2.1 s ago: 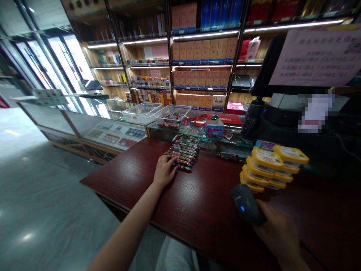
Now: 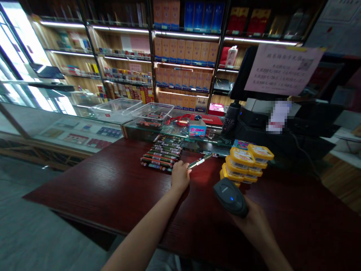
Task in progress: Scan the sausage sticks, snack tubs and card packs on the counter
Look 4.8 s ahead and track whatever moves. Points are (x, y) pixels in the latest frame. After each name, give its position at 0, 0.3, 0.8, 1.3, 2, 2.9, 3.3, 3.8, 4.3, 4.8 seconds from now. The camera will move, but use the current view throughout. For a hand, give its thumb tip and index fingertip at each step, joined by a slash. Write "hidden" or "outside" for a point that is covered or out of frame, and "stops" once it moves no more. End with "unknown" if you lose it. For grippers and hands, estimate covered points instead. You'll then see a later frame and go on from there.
handheld barcode scanner: (230, 196) (230, 196) (224, 205) (223, 202) (223, 202) (222, 199) (220, 199) (221, 199) (223, 201) (229, 194)
dark wrapped sausage stick: (200, 161) (200, 161) (203, 161) (169, 141) (170, 140) stops
dark wrapped sausage stick: (219, 155) (219, 155) (219, 155) (219, 155) (219, 155) (215, 153) (218, 155) (205, 163) (203, 163) (198, 155)
left hand: (189, 170)/(190, 168) (189, 170)/(190, 167) (189, 168)/(194, 163) (158, 145)/(163, 142) (158, 145)/(162, 143) (200, 158)/(204, 156) (208, 158)/(209, 155) (198, 166)/(198, 165) (194, 169)/(194, 168) (189, 164)/(191, 158)
right hand: (229, 208)/(227, 200) (231, 209)/(229, 200) (235, 214)/(229, 202) (234, 211)/(228, 201) (233, 211)/(227, 200) (232, 208)/(226, 199) (233, 209)/(225, 198) (232, 208)/(225, 200) (233, 210)/(227, 200) (229, 205)/(227, 193)

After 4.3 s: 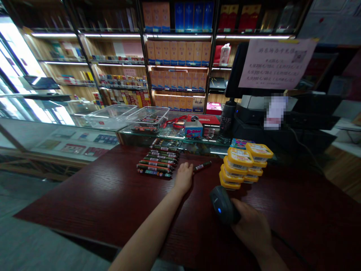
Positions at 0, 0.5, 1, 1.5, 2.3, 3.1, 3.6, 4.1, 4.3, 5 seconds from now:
handheld barcode scanner: (224, 205) (229, 198) (224, 196) (222, 201) (222, 202) (222, 201) (220, 199) (250, 211) (254, 212) (237, 205)
dark wrapped sausage stick: (200, 166) (195, 158) (196, 158) (198, 159) (166, 146) (167, 141) stops
yellow-lidded snack tub: (240, 157) (240, 157) (240, 157) (240, 157) (240, 157) (240, 157) (240, 157) (240, 156) (240, 155) (199, 165)
left hand: (192, 173)/(193, 171) (187, 168)/(189, 162) (188, 167)/(189, 162) (187, 168)/(190, 161) (152, 154)/(157, 150) (155, 152)/(159, 147) (200, 162)/(208, 151) (227, 161)/(236, 155) (229, 160)/(237, 157) (191, 169)/(194, 165)
right hand: (235, 214)/(227, 204) (230, 211)/(226, 197) (224, 209)/(221, 199) (234, 211)/(228, 199) (233, 211)/(227, 200) (233, 211)/(226, 200) (232, 210)/(227, 205) (262, 229)/(256, 217) (264, 230)/(259, 219) (235, 222)/(234, 209)

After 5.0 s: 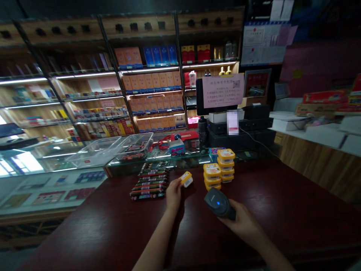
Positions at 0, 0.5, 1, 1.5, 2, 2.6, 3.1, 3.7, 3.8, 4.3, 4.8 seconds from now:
handheld barcode scanner: (219, 203) (213, 206) (214, 205) (219, 207) (218, 211) (217, 209) (217, 210) (218, 210) (219, 210) (214, 204) (213, 205)
yellow-lidded snack tub: (187, 179) (187, 180) (186, 180) (181, 179) (175, 170) (175, 169) (174, 172) stops
yellow-lidded snack tub: (212, 170) (212, 170) (212, 170) (212, 170) (212, 170) (212, 170) (212, 170) (206, 167) (191, 173) (183, 183) (184, 183)
left hand: (181, 184)/(183, 180) (183, 187)/(184, 184) (182, 188)/(184, 184) (181, 184)/(182, 182) (174, 172)/(175, 174) (175, 173)/(176, 174) (188, 174)/(190, 167) (199, 176)/(203, 171) (186, 179)/(187, 175) (179, 188)/(180, 185) (180, 188)/(180, 185)
right hand: (219, 217)/(218, 207) (214, 216)/(213, 208) (218, 216)/(217, 209) (230, 214)/(224, 207) (231, 216)/(222, 208) (229, 215)/(221, 208) (228, 214)/(221, 208) (230, 215)/(223, 208) (230, 215)/(223, 207) (213, 214)/(212, 205) (214, 216)/(212, 207)

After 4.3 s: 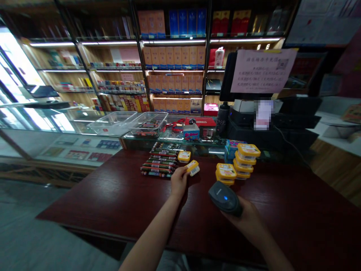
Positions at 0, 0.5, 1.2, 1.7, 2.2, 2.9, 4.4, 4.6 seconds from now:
yellow-lidded snack tub: (192, 168) (193, 168) (186, 168) (184, 166) (183, 164) stops
yellow-lidded snack tub: (226, 171) (226, 171) (226, 171) (226, 171) (226, 171) (227, 170) (196, 170) (197, 168)
left hand: (188, 172)/(189, 169) (188, 173)/(189, 170) (179, 174)/(183, 169) (187, 173)/(187, 171) (186, 171)/(184, 168) (219, 178)/(226, 172) (191, 176)/(192, 172) (190, 175)/(192, 170)
right hand: (222, 208)/(222, 198) (222, 209)/(221, 200) (239, 210)/(232, 201) (239, 211)/(233, 201) (239, 211)/(232, 201) (239, 212)/(233, 203) (230, 212)/(226, 201) (236, 206)/(232, 199)

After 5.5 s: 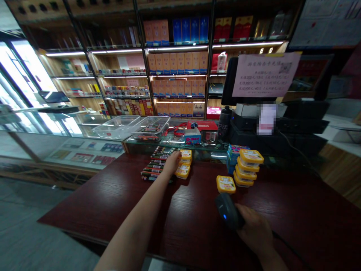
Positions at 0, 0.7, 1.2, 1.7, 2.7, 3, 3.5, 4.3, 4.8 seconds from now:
handheld barcode scanner: (228, 211) (230, 212) (231, 213) (229, 211) (233, 205) (232, 209) stops
yellow-lidded snack tub: (226, 184) (226, 184) (223, 183) (202, 179) (203, 178) (202, 174) (185, 149) stops
left hand: (178, 160)/(183, 157) (201, 175)/(205, 171) (216, 189)/(219, 189) (197, 183)/(198, 182) (196, 183)/(198, 182) (195, 180)/(198, 176) (178, 153)/(182, 149) (181, 163)/(183, 159) (181, 176)/(182, 175)

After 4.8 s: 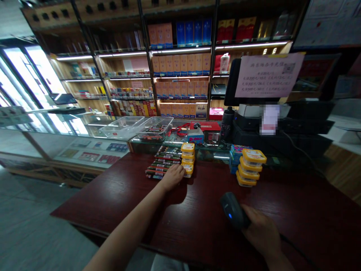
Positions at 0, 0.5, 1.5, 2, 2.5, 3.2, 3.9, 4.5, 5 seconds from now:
handheld barcode scanner: (234, 210) (234, 210) (234, 209) (236, 205) (270, 211) (258, 211) (241, 212) (241, 201) (241, 207)
yellow-lidded snack tub: (187, 170) (189, 160) (188, 140) stops
yellow-lidded snack tub: (254, 157) (254, 157) (254, 157) (254, 157) (258, 153) (224, 166) (208, 175) (203, 174) (196, 172)
left hand: (184, 174)/(185, 173) (184, 166)/(187, 164) (182, 145)/(184, 142) (219, 160)/(224, 155) (251, 160)/(255, 153) (217, 168)/(219, 168) (205, 182)/(206, 181) (197, 179)/(200, 178) (194, 180)/(196, 176)
right hand: (244, 219)/(238, 209) (245, 219)/(237, 209) (245, 218)/(237, 208) (249, 218)/(242, 206) (278, 227)/(275, 219) (264, 225)/(260, 216) (241, 224)/(239, 213) (252, 214)/(248, 204) (252, 217)/(246, 208)

